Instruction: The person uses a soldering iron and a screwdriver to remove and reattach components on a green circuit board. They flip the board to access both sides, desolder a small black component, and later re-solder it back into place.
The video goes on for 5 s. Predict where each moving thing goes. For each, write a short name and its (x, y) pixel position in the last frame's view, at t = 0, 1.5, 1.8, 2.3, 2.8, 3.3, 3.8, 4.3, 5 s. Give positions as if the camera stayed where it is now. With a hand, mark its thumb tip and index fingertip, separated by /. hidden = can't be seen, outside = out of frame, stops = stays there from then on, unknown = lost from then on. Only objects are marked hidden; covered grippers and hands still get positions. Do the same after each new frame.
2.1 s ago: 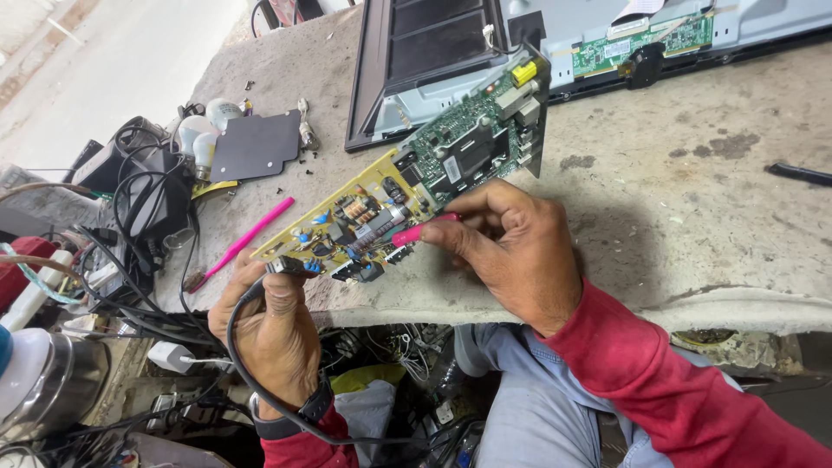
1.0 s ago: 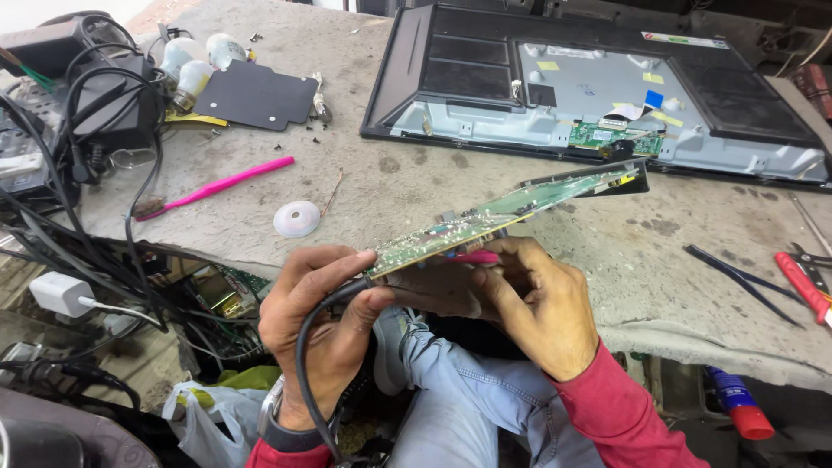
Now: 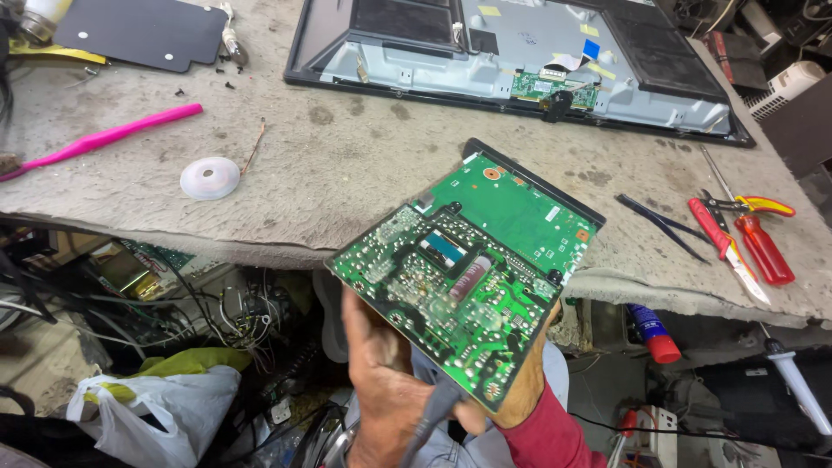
green circuit board with power cord: (478, 260) (530, 320) (531, 298) (524, 297) (526, 307) (535, 319) (547, 306) (548, 297) (549, 295)
soldering iron with pale blue handle: (780, 356) (780, 356) (780, 356) (780, 356) (780, 356) (825, 402) outside (765, 449) (738, 417)
left hand: (479, 405)/(355, 271) (489, 370)/(489, 339) (514, 367)/(521, 337) (497, 440)/(513, 342) outside/(508, 371) (523, 433)/(509, 370) (540, 442)/(526, 356) (530, 389)/(524, 341) (537, 395)/(526, 335)
right hand: (443, 339)/(452, 291) outside/(650, 396) (620, 448)/(639, 380) (633, 427)/(637, 378) (818, 467)/(732, 403) outside outside outside/(797, 451) (785, 445)/(766, 411)

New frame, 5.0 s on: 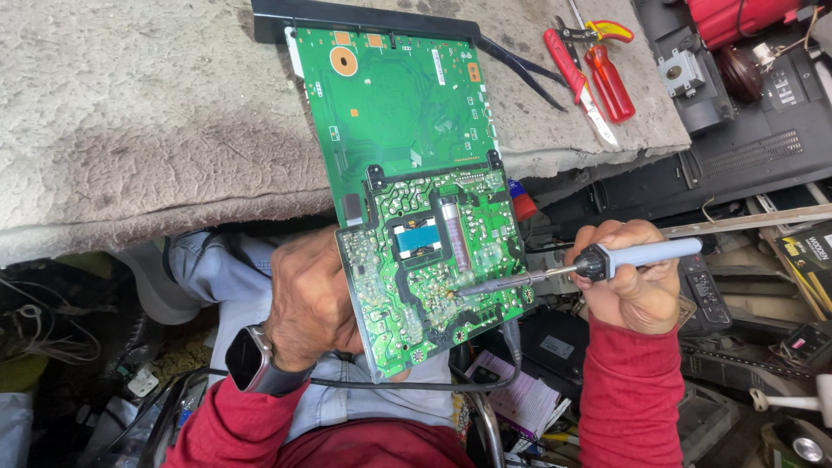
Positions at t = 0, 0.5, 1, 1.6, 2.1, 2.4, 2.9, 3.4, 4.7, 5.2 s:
soldering iron with pale blue handle: (591, 264) (590, 258) (588, 256) (589, 253) (589, 250) (592, 249) (590, 252) (588, 251) (596, 243) (574, 258)
left hand: (417, 307)/(393, 245) (414, 301)/(394, 246) (429, 341)/(398, 247) (428, 320)/(407, 246) (435, 325)/(406, 240) (435, 343)/(406, 241) (430, 333)/(400, 240) (430, 330)/(398, 239) (394, 299)/(384, 236) (402, 318)/(383, 243)
right hand: (626, 278)/(611, 251) (626, 267)/(606, 245) (625, 266)/(605, 243) (627, 263)/(609, 237) (625, 261)/(608, 236) (628, 260)/(608, 235) (626, 264)/(608, 234) (627, 261)/(607, 232) (644, 255)/(617, 232) (618, 269)/(598, 243)

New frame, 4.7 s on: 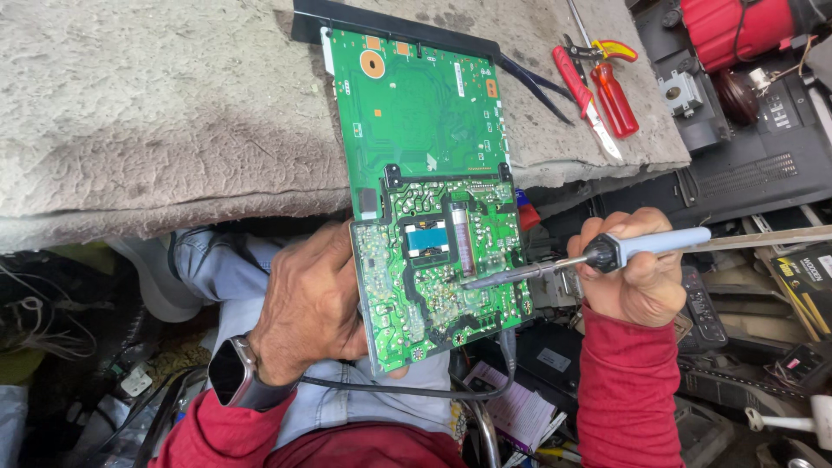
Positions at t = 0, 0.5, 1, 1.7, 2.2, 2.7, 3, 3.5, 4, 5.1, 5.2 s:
soldering iron with pale blue handle: (602, 254) (581, 266) (601, 283) (610, 341) (611, 348) (611, 345) (613, 346) (628, 338) stops
left hand: (403, 300)/(396, 238) (410, 319)/(394, 244) (407, 318)/(393, 245) (410, 322)/(399, 239) (422, 330)/(412, 250) (421, 322)/(412, 251) (423, 321)/(414, 252) (430, 345)/(415, 254) (433, 352)/(416, 255) stops
right hand: (649, 267)/(623, 243) (623, 279)/(604, 253) (641, 303)/(628, 271) (636, 382)/(651, 338) (634, 395)/(651, 345) (637, 391)/(651, 338) (639, 389)/(652, 338) (653, 375)/(672, 329) (661, 377)/(675, 332) (660, 370)/(671, 328) (659, 369)/(674, 328)

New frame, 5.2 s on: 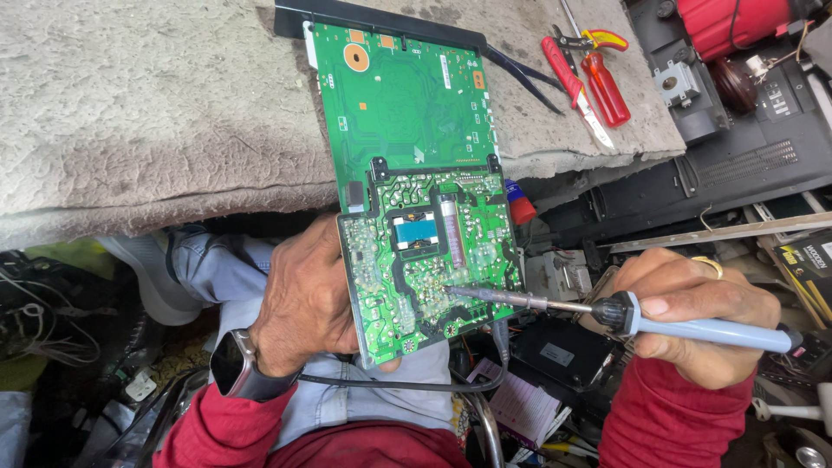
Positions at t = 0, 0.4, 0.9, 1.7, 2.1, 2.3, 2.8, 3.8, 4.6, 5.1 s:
green circuit board with power cord: (415, 183) (415, 182) (415, 183) (413, 180) (414, 179) (415, 181) (415, 180) (426, 196) (594, 112) (510, 119)
small pink screwdriver: hidden hidden hidden hidden hidden hidden hidden hidden (572, 226) (222, 89)
soldering iron with pale blue handle: (615, 313) (614, 311) (618, 310) (591, 314) (614, 306) (613, 310) (612, 310) (589, 280) (737, 233) (665, 240)
left hand: (418, 341)/(400, 238) (421, 338)/(397, 240) (422, 343)/(393, 244) (415, 324)/(388, 239) (418, 338)/(390, 239) (421, 345)/(390, 241) (421, 347)/(388, 243) (428, 358)/(395, 257) (511, 257)/(558, 200) (196, 103)/(197, 85)
right hand: (644, 350)/(658, 307) (642, 345)/(656, 303) (643, 343)/(660, 304) (626, 347)/(634, 303) (637, 341)/(651, 298) (641, 343)/(655, 302) (641, 343)/(654, 303) (480, 348)/(599, 313) (613, 294)/(744, 246) (547, 306)/(663, 257)

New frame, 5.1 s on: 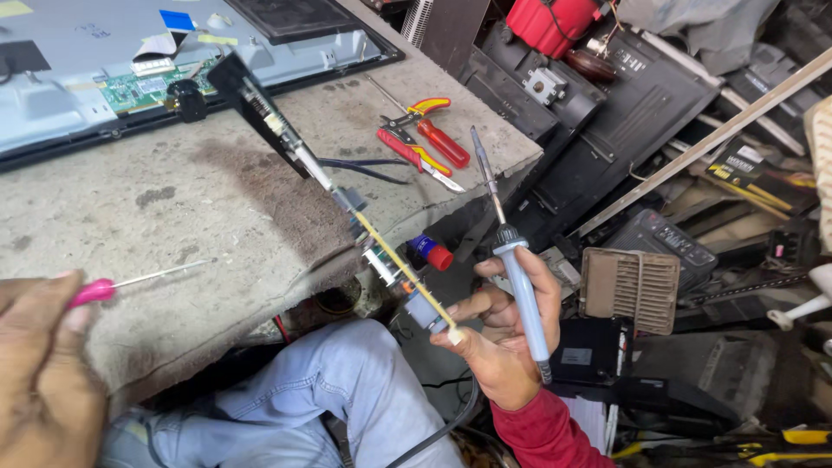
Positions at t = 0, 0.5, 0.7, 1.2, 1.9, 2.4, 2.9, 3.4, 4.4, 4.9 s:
green circuit board with power cord: (345, 205) (332, 189) (300, 199) (284, 223) (275, 216) (269, 213) (270, 213) (275, 213) (278, 211) (285, 210)
small pink screwdriver: (107, 287) (21, 268) stops
soldering iron with pale blue handle: (508, 239) (493, 228) (464, 229) (418, 231) (451, 268) (442, 266) (445, 268) (442, 256) (440, 248) (425, 221)
left hand: (86, 309)/(82, 295) (104, 289)/(11, 241) (331, 350)/(264, 278) (317, 333)/(293, 311) (309, 325)/(287, 302) (303, 324)/(278, 299) (303, 324)/(278, 303) (308, 322)/(283, 300) (314, 314)/(290, 294) (319, 314)/(296, 293)
right hand: (444, 334)/(521, 250) (419, 320)/(509, 239) (382, 326)/(473, 248) (375, 351)/(437, 251) (489, 262)/(475, 258) (479, 257)/(463, 257) (480, 257)/(463, 257) (474, 243)/(459, 242) (470, 233)/(457, 233) (453, 200)/(436, 207)

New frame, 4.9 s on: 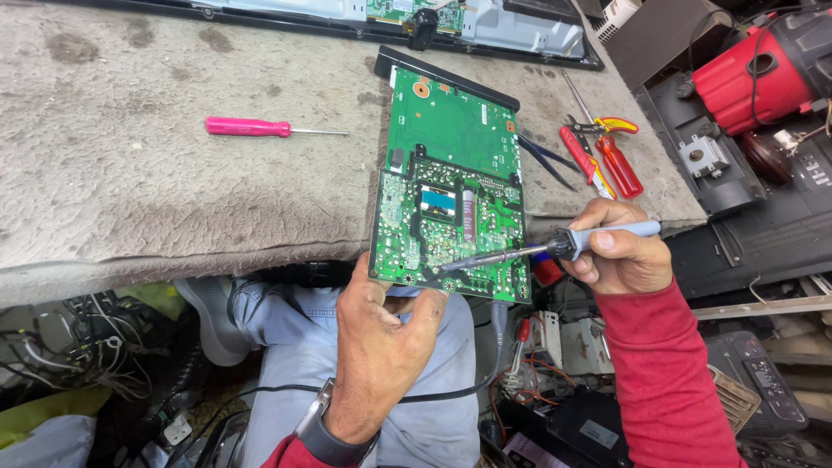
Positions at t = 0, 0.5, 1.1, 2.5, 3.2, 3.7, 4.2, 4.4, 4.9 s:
green circuit board with power cord: (452, 174) (454, 174) (462, 177) (468, 166) (437, 138) stops
small pink screwdriver: (277, 129) (277, 129) (277, 129) (277, 129) (264, 108) (145, 284) (279, 266) (285, 257) (320, 275)
soldering iron with pale blue handle: (562, 244) (556, 238) (561, 241) (557, 220) (552, 191) (559, 183) (560, 182) (560, 182) (557, 191)
left hand: (442, 286)/(428, 255) (439, 284)/(429, 253) (447, 283)/(427, 249) (419, 245)/(360, 224) (230, 100)/(241, 70) (208, 294)/(162, 281) (334, 303)/(294, 267) (341, 299)/(307, 261) (349, 271)/(347, 226)
right hand: (605, 238)/(580, 237) (594, 228)/(574, 225) (598, 233)/(578, 227) (598, 216)/(582, 210) (593, 187)/(568, 190) (600, 180)/(572, 180) (600, 176)/(570, 180) (600, 177)/(570, 180) (597, 188)/(575, 187)

